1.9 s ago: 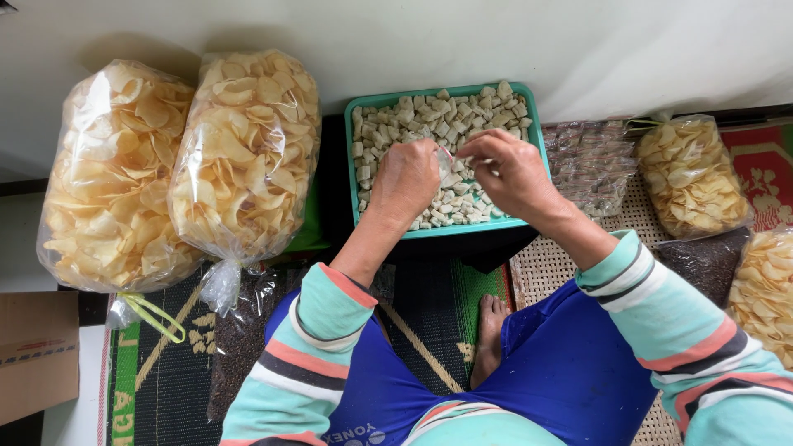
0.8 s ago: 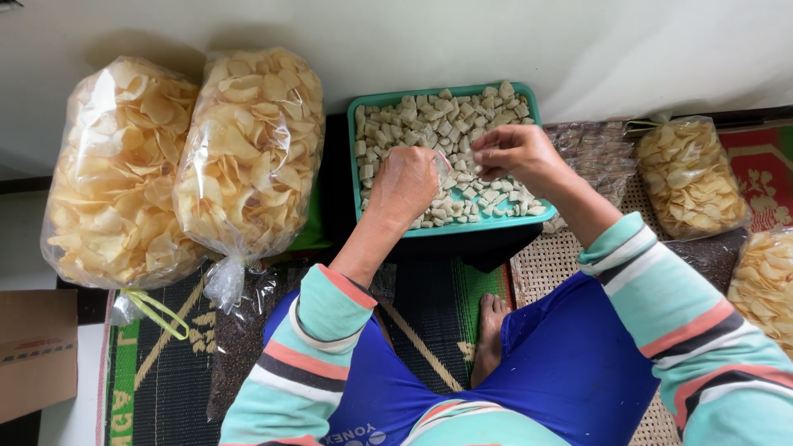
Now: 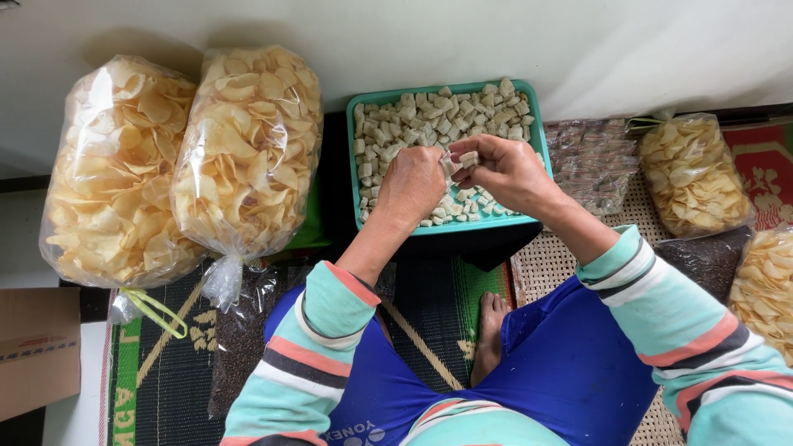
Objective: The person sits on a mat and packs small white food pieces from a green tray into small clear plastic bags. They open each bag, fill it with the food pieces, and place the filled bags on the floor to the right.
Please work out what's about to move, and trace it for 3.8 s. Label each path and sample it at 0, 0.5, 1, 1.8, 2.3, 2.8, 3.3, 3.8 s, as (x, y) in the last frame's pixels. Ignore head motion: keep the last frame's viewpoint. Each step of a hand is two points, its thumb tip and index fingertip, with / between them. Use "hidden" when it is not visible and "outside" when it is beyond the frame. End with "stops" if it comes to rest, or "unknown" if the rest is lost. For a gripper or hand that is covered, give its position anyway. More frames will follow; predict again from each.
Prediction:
small clear plastic bag: (447, 167) (448, 172) (451, 171) (434, 188) (421, 181) (432, 183) (421, 176) (443, 191)
left hand: (436, 162)/(441, 170) (434, 157)/(442, 158) (440, 158)/(446, 163) (417, 161)/(427, 161) (412, 163)/(422, 159) (421, 165)/(432, 159) (411, 159)/(420, 152) (439, 167)/(450, 169)
right hand: (471, 168)/(453, 148) (459, 174)/(446, 171) (478, 175)/(459, 158) (469, 369)/(482, 357) (472, 362)/(471, 351) (462, 393)/(464, 392) (447, 326)/(441, 324) (452, 177)/(448, 173)

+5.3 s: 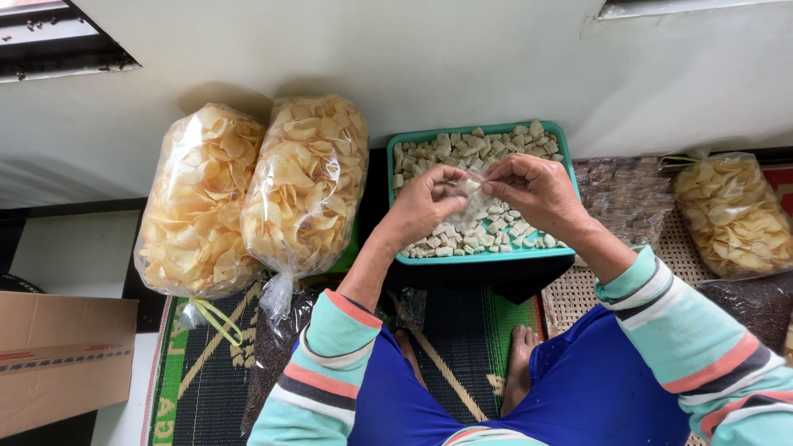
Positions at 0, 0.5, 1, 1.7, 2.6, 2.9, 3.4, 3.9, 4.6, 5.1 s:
small clear plastic bag: (468, 198) (468, 190) (467, 211) (474, 208) (491, 219) (481, 219) (637, 221) (571, 273) (562, 271) (554, 264)
left hand: (469, 207)/(470, 182) (479, 216)/(476, 194) (481, 195)/(479, 182) (481, 186)/(480, 184) (492, 191)/(494, 194) (484, 184)/(488, 185) (348, 234)/(353, 230) (325, 272)/(330, 270) (346, 275)/(351, 270) (352, 274)/(357, 274)
right hand: (482, 190)/(489, 184) (484, 184)/(488, 180) (480, 197)/(481, 191) (485, 195)/(486, 192) (505, 204)/(507, 196) (499, 193)/(498, 194) (654, 211)/(647, 206) (574, 269)/(570, 268) (555, 278)/(566, 267) (576, 273)/(584, 263)

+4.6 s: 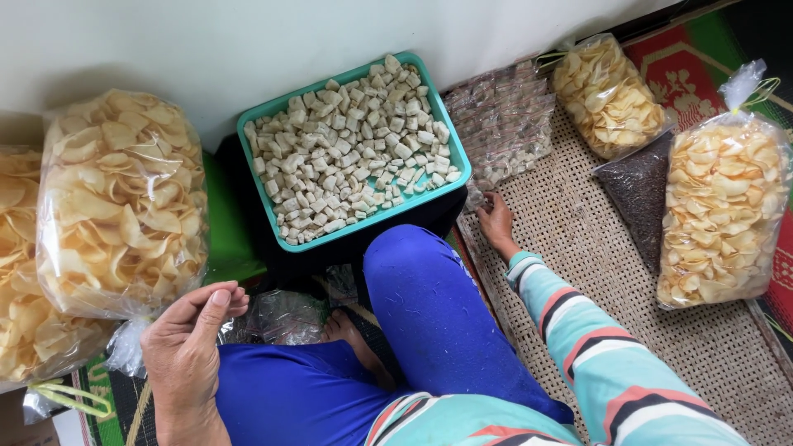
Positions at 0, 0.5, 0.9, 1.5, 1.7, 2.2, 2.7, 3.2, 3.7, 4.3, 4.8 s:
small clear plastic bag: (341, 282) (341, 282) (341, 282) (341, 282) (324, 265) (307, 248) (259, 203) (303, 122) (298, 147) (315, 171) (317, 171)
left hand: (223, 292)/(230, 284) (228, 289)/(235, 286) (205, 273)/(209, 262) (186, 265)/(189, 253) (181, 266)/(185, 256) (210, 260)/(213, 251) (297, 199)/(288, 177) (324, 132)/(329, 143) (329, 124)/(328, 129) (340, 146)/(339, 143) (350, 136)/(343, 137)
right hand: (474, 208)/(482, 194) (492, 196)/(497, 184) (408, 126)/(410, 120) (346, 283)/(330, 273) (344, 284)/(336, 274) (331, 276)/(331, 274) (305, 178)/(308, 186) (339, 114)/(337, 123) (340, 131)/(338, 134) (341, 130)/(339, 129) (359, 148)/(361, 141)

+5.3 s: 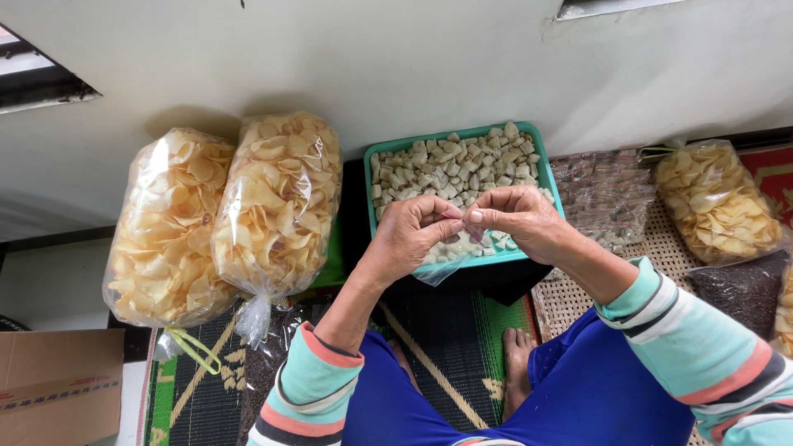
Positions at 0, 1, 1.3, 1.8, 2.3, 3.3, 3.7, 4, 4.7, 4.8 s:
small clear plastic bag: (449, 254) (454, 226) (453, 218) (454, 214) (453, 214) (449, 213) (440, 211) stops
left hand: (464, 224)/(463, 216) (464, 214)/(449, 200) (465, 205)/(458, 210) (444, 210)/(445, 217) (442, 209)/(449, 202) (443, 219)/(438, 215) (427, 209)/(437, 204) (425, 206)/(433, 200) (422, 208)/(428, 201) (421, 207)/(426, 198)
right hand: (466, 216)/(466, 220) (468, 219)/(470, 216) (461, 215)/(465, 215) (471, 206)/(470, 204) (466, 209)/(465, 194) (461, 236)/(468, 237) (461, 225)/(449, 222) (466, 243)/(460, 224) (466, 228)/(467, 211) (465, 213)/(466, 193)

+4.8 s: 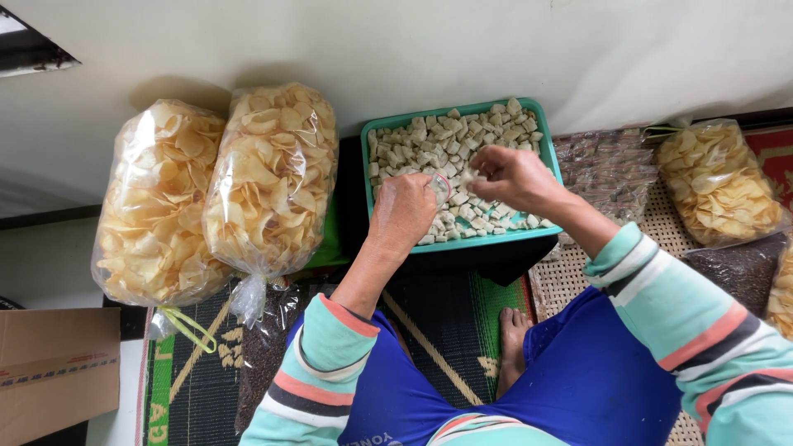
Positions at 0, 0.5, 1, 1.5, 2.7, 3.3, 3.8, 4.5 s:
small clear plastic bag: (440, 190) (450, 191) (446, 182) (441, 183) (446, 184) (448, 180) stops
left hand: (425, 189)/(430, 180) (440, 189)/(442, 186) (434, 179)/(437, 180) (430, 178)/(432, 170) (433, 181)/(439, 181) (439, 175)/(437, 183) (450, 178)/(446, 184) (448, 176)/(447, 179)
right hand: (471, 196)/(471, 174) (475, 182)/(472, 172) (468, 198)/(465, 180) (473, 218)/(471, 211) (462, 232)/(469, 226) (463, 170)/(459, 163) (461, 174)/(465, 170) (469, 189)/(461, 172)

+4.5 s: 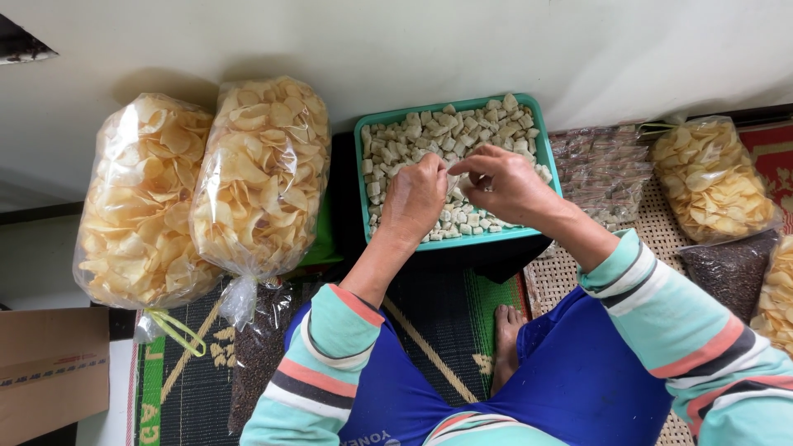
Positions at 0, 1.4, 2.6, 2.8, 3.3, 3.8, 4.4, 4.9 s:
left hand: (443, 172)/(441, 176) (439, 169)/(438, 172) (432, 167)/(433, 169) (431, 172)/(432, 171) (428, 177)/(431, 174) (441, 180)/(440, 176) (437, 179)/(439, 176) (425, 175)/(433, 168)
right hand: (464, 185)/(455, 168) (467, 177)/(461, 171) (455, 229)/(465, 215) (457, 228)/(464, 216) (475, 201)/(469, 193) (449, 173)/(453, 156) (459, 183)/(451, 167) (457, 229)/(462, 216)

